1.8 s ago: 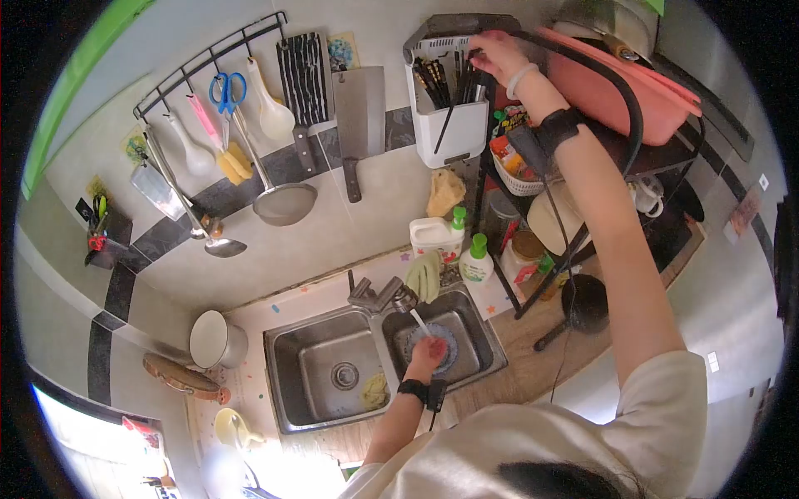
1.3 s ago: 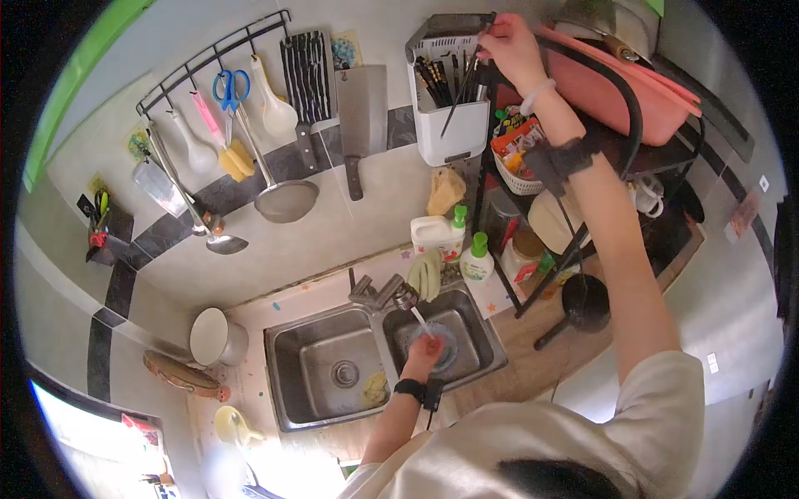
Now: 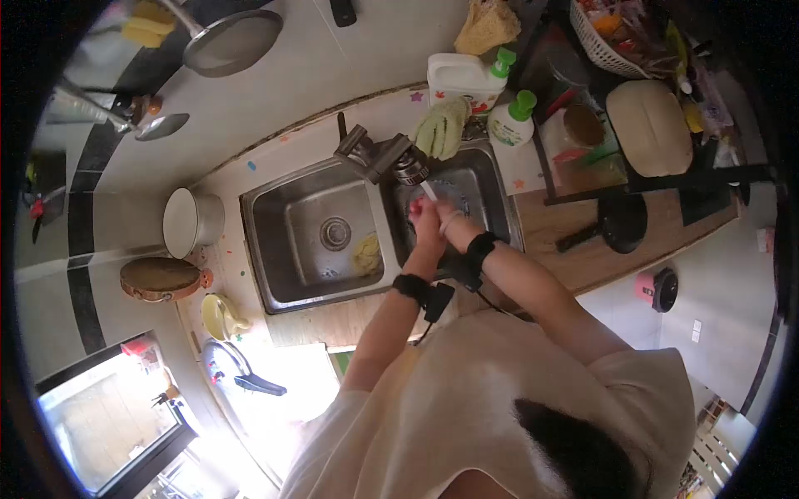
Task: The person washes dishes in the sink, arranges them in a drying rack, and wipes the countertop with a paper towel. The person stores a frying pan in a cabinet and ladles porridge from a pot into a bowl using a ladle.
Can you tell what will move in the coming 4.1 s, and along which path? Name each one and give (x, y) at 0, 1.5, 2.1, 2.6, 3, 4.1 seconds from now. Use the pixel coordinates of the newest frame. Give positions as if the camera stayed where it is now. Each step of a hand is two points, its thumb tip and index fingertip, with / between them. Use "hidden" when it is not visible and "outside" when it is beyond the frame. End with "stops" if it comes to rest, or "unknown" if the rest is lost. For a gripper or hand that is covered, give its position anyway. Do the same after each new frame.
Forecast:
left hand: (423, 194)/(431, 198) (449, 224)/(447, 219) (459, 216)/(453, 213) (435, 231)/(438, 226) (438, 223)/(430, 223) (439, 201)/(440, 210)
right hand: (424, 198)/(416, 199) (435, 206)/(441, 194) (450, 199)/(439, 204) (442, 220)/(440, 209) (461, 223)/(463, 226) (461, 227)/(463, 203)

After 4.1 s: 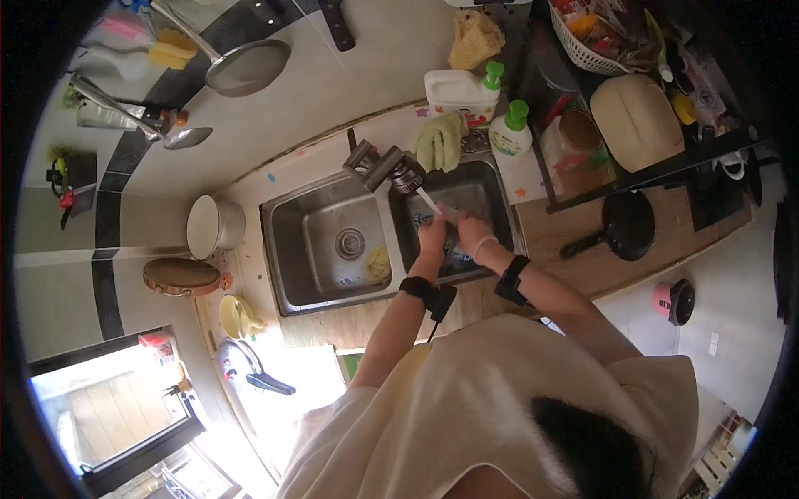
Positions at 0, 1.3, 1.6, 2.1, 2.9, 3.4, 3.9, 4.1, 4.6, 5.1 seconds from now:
white bowl with blue patterned interior: (449, 228) (425, 214) (435, 199) (439, 231) (449, 218) (465, 236) (434, 242) (399, 252) (349, 271) (309, 286)
small dark green dish: hidden hidden hidden (437, 230) (459, 216) (474, 233) (439, 242) (403, 249) (345, 276) hidden
left hand: (442, 210)/(443, 220) (418, 210)/(422, 206) (449, 216)/(443, 215) (455, 265)/(458, 257) (353, 183)/(346, 173) (342, 144)/(349, 146) (444, 290)/(447, 262) (424, 290)/(433, 266) (369, 299)/(360, 277) (307, 285)/(289, 277)
right hand: (463, 235)/(465, 212) (453, 208)/(439, 214) (438, 192)/(430, 202) (456, 233)/(462, 235) (470, 226)/(472, 216) (487, 241)/(493, 225) (459, 250)/(453, 234) (427, 245)/(424, 244) (357, 254)/(364, 260) (311, 241)/(330, 231)

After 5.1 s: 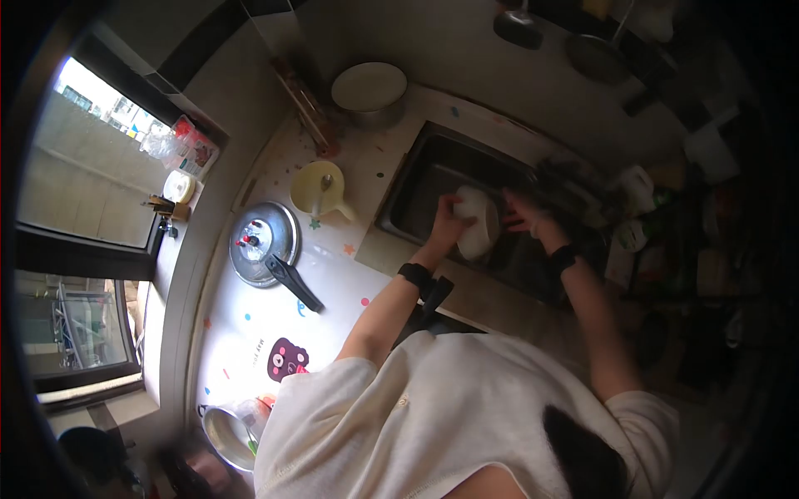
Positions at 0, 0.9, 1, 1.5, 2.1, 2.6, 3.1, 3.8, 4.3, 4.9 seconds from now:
white bowl with blue patterned interior: (476, 222) (426, 193) (423, 191) (446, 208) (443, 190) hidden hidden hidden hidden hidden
large white plate: (368, 87) (368, 85) (373, 81) (471, 155) (459, 194) hidden hidden hidden (446, 210) (500, 234)
yellow bowl with handle: (318, 190) (318, 190) (318, 190) (318, 190) (318, 190) (318, 190) (312, 187) (335, 171) (523, 180) (574, 312)
spoon with white handle: (322, 193) (322, 193) (322, 193) (322, 193) (322, 193) (322, 193) (314, 194) (356, 184) (526, 221) (567, 336)
left hand: (474, 219)/(460, 199) (415, 191)/(406, 176) (417, 187)/(417, 173) (444, 193)/(448, 186) (462, 201)/(459, 191) (446, 210)/(440, 211) (436, 232)/(434, 233) (423, 211)/(423, 205) (428, 206)/(434, 197) (489, 217)/(487, 210)
right hand: (505, 190)/(507, 195) (392, 95)/(392, 97) (401, 91)/(402, 90) (486, 151)/(484, 138) (466, 210)/(469, 192) (377, 202)/(377, 194) (316, 212)/(310, 193) (344, 197)/(346, 187) (538, 200)/(532, 204) (564, 340)/(568, 332)

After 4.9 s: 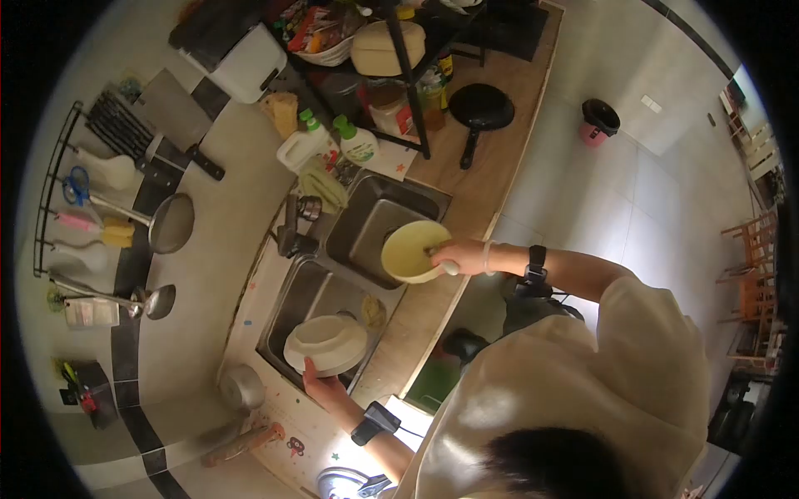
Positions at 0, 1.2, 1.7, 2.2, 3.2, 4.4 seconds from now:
large white plate: (326, 346) (426, 218) (422, 221) (427, 209) stops
yellow bowl with handle: (416, 252) (473, 191) stops
spoon with white handle: (442, 261) (543, 148) (538, 169) (589, 192) (513, 169) hidden
pull-out dish rack drawer: hidden (530, 136) (525, 151) (565, 168) stops
left hand: (307, 361)/(307, 352) (415, 219)/(401, 221) (415, 224)/(394, 220) (407, 199)/(402, 208) stops
right hand: (443, 270)/(434, 265) (537, 137)/(536, 140) (533, 161)/(535, 161) (584, 184)/(584, 186) (512, 161)/(512, 159) (558, 145)/(554, 155)

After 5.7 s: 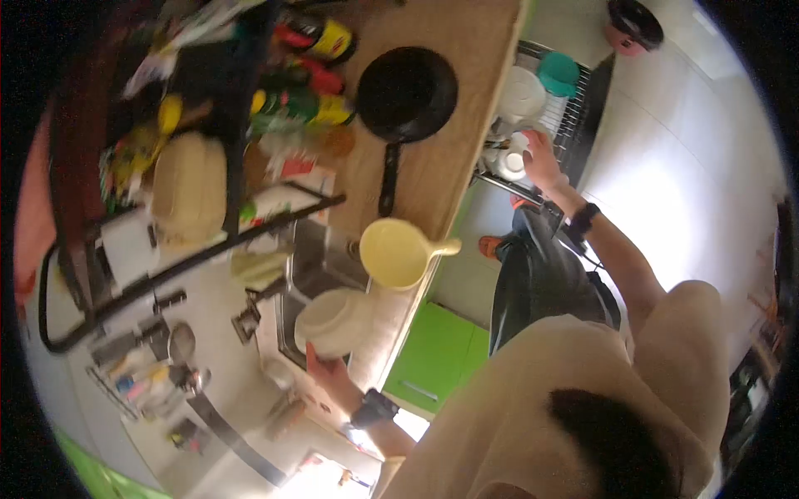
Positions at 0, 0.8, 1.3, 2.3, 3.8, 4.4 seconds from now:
large white plate: (333, 323) (331, 347) (328, 353) (333, 340) (338, 332) (309, 332)
yellow bowl with handle: (395, 253) (361, 258) (279, 292) (549, 116) (535, 143) (535, 143)
small white bowl: (526, 147) (540, 174) (540, 174) hidden hidden hidden
left hand: (310, 348)/(310, 336) (309, 366)/(312, 353) (307, 371)/(310, 358) (301, 360)/(309, 346) (311, 356)/(314, 342) (290, 370)/(290, 349)
right hand: (525, 154)/(522, 135) (405, 260)/(393, 254) (302, 322)/(318, 317) (546, 124)/(551, 131) (519, 174)/(526, 161) (433, 249)/(434, 223)

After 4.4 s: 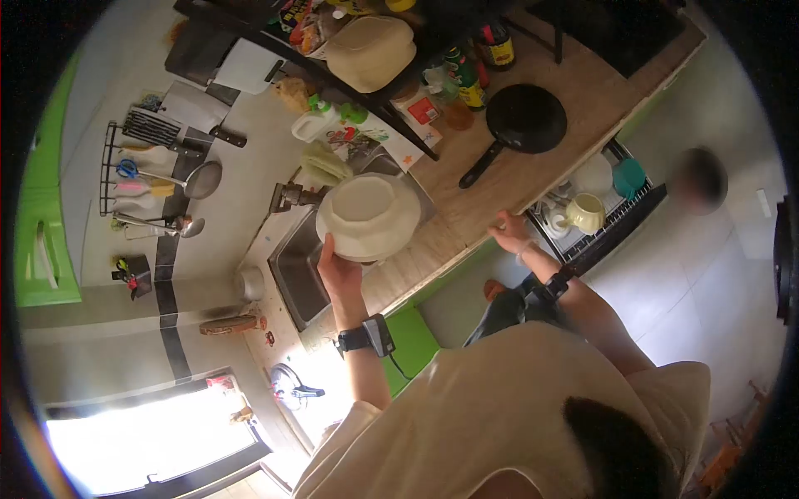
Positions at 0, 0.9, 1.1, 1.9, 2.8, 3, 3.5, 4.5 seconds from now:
small dark green dish: hidden (360, 242) (349, 241) hidden hidden hidden hidden (597, 192)
large white plate: (368, 217) (399, 223) (392, 223) (544, 212) (622, 190) (609, 180) (592, 176) (599, 178)
left hand: (327, 237)/(336, 223) (400, 267)/(389, 270) (385, 272)/(377, 273) (496, 204)/(508, 199) (596, 170)/(604, 174) (590, 164)/(596, 169) (570, 170)/(575, 170) (579, 186)/(592, 192)
right hand: (488, 229)/(497, 214) (401, 220)/(383, 224) (407, 218)/(387, 225) (595, 219)/(576, 208) (648, 183)/(640, 182) (631, 172)/(625, 172) (600, 148)/(594, 150) (600, 149)/(598, 147)

